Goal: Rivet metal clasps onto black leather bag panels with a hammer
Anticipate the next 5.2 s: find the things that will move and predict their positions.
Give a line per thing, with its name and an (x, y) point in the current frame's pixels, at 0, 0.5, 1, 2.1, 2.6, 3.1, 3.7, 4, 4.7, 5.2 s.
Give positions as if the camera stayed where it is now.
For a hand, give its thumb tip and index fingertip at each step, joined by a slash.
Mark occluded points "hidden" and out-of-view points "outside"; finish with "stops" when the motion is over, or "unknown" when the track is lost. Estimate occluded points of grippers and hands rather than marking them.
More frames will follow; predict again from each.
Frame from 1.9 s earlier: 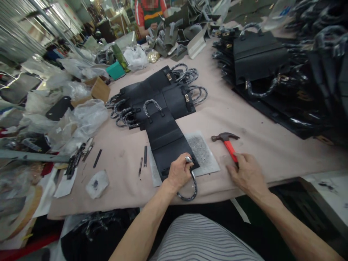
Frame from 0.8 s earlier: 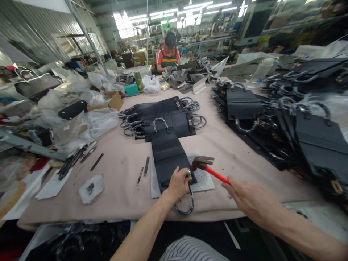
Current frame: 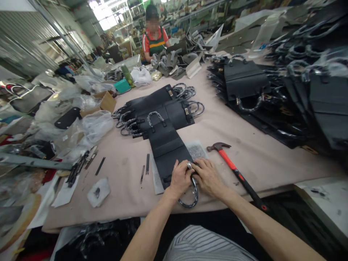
silver pronged punch tool: (189, 167) (123, 167) (121, 171) stops
flat dark notched metal tool: (147, 164) (147, 164) (147, 164) (147, 164) (147, 164) (147, 164) (150, 166) (165, 174) stops
left hand: (190, 168)/(193, 167) (128, 170)/(129, 176) (177, 179)/(175, 179) (165, 189)/(173, 185) (143, 170)/(142, 168) (149, 167)/(147, 165) (153, 168)/(151, 166) (170, 174)/(167, 172) (171, 175)/(169, 174) (171, 174)/(171, 173)
right hand: (197, 172)/(192, 163) (195, 173)/(190, 167) (184, 171)/(185, 172) (198, 179)/(187, 178) (187, 172)/(185, 173) stops

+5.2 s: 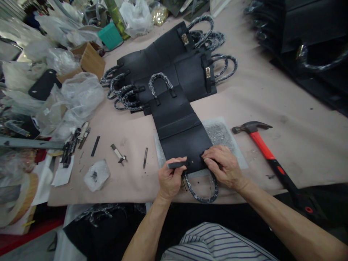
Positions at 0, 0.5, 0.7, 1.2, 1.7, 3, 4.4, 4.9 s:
right hand: (207, 160)/(204, 162) (207, 160)/(205, 162) (207, 160)/(205, 162) (206, 162)/(204, 163) (206, 162)/(204, 163) (201, 174)/(192, 169) (202, 170)/(192, 169) (203, 170)/(191, 169)

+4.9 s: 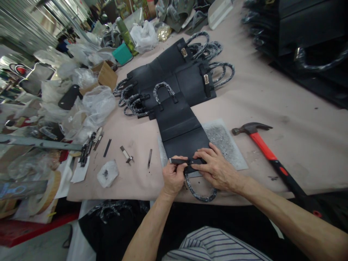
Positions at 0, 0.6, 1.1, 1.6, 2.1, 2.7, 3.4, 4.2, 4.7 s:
red and black claw hammer: (275, 162) (275, 162) (275, 162) (279, 163) (285, 164) (247, 181) (275, 161) stops
flat dark notched metal tool: (179, 161) (184, 165) (184, 164) (184, 163) (187, 161) (187, 161) (186, 160) (175, 160) (179, 160)
right hand: (202, 169)/(191, 168) (204, 166)/(199, 167) (244, 152)/(238, 147) (267, 155)/(269, 150) (260, 156)/(266, 167) (229, 189)/(247, 191) (262, 149)/(265, 160) (203, 167)/(199, 161) (205, 168)/(197, 166)

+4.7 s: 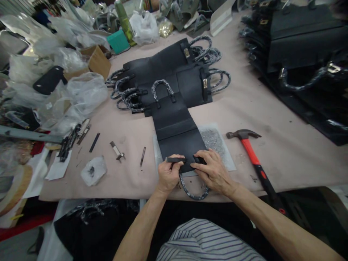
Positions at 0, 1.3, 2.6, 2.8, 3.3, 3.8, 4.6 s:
red and black claw hammer: (257, 165) (257, 165) (257, 165) (257, 165) (257, 164) (279, 173) (259, 161)
flat dark notched metal tool: (175, 159) (177, 159) (193, 164) (197, 167) (192, 172) (186, 174) (186, 174)
left hand: (181, 161)/(183, 158) (182, 161)/(184, 159) (185, 164)/(187, 163) (185, 164)/(188, 163) (189, 162)/(191, 160) stops
right hand: (198, 168)/(191, 166) (200, 168)/(190, 165) (201, 168)/(194, 166) (203, 167)/(197, 164) (248, 159)/(253, 152) (260, 170)/(256, 175) (243, 161)/(253, 169)

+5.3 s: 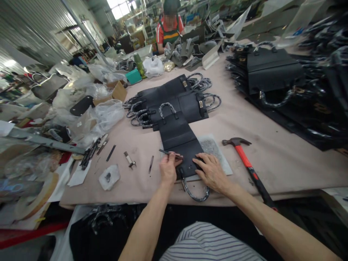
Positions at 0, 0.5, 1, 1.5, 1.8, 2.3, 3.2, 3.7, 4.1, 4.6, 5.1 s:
flat dark notched metal tool: (168, 154) (145, 156) stops
thin metal hole punch: (151, 164) (151, 164) (152, 160) (156, 159) (177, 159) (178, 161) stops
left hand: (173, 152)/(176, 155) (145, 161)/(144, 160) (152, 163)/(152, 162) (159, 157)/(157, 161) (183, 158)/(178, 156) (180, 160)/(180, 161) (183, 163)/(184, 163) stops
right hand: (196, 169)/(192, 161) (197, 169)/(193, 161) (199, 172)/(193, 170) (197, 170)/(192, 164) (195, 169)/(191, 163) (196, 169)/(192, 163) (197, 172)/(191, 171) (198, 172)/(192, 171) (198, 173)/(191, 171) (196, 171)/(190, 168) (198, 171)/(190, 168)

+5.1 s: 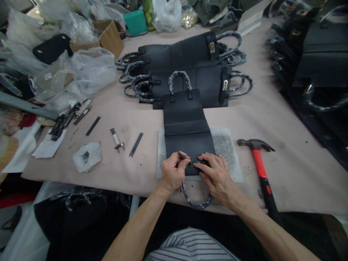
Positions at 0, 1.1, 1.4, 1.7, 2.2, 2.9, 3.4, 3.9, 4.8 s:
flat dark notched metal tool: (136, 144) (136, 144) (136, 144) (136, 144) (136, 144) (139, 140) (137, 142) (178, 150) (186, 163)
thin metal hole punch: (184, 157) (182, 157) (182, 157) (182, 157) (164, 149) (147, 151) stops
left hand: (186, 159)/(187, 158) (183, 158)/(185, 156) (184, 158)/(185, 156) (184, 158)/(185, 157) (169, 149)/(166, 148) (140, 146)/(139, 146) (142, 144)/(136, 146) (182, 155)/(177, 152) (187, 167)/(186, 162)

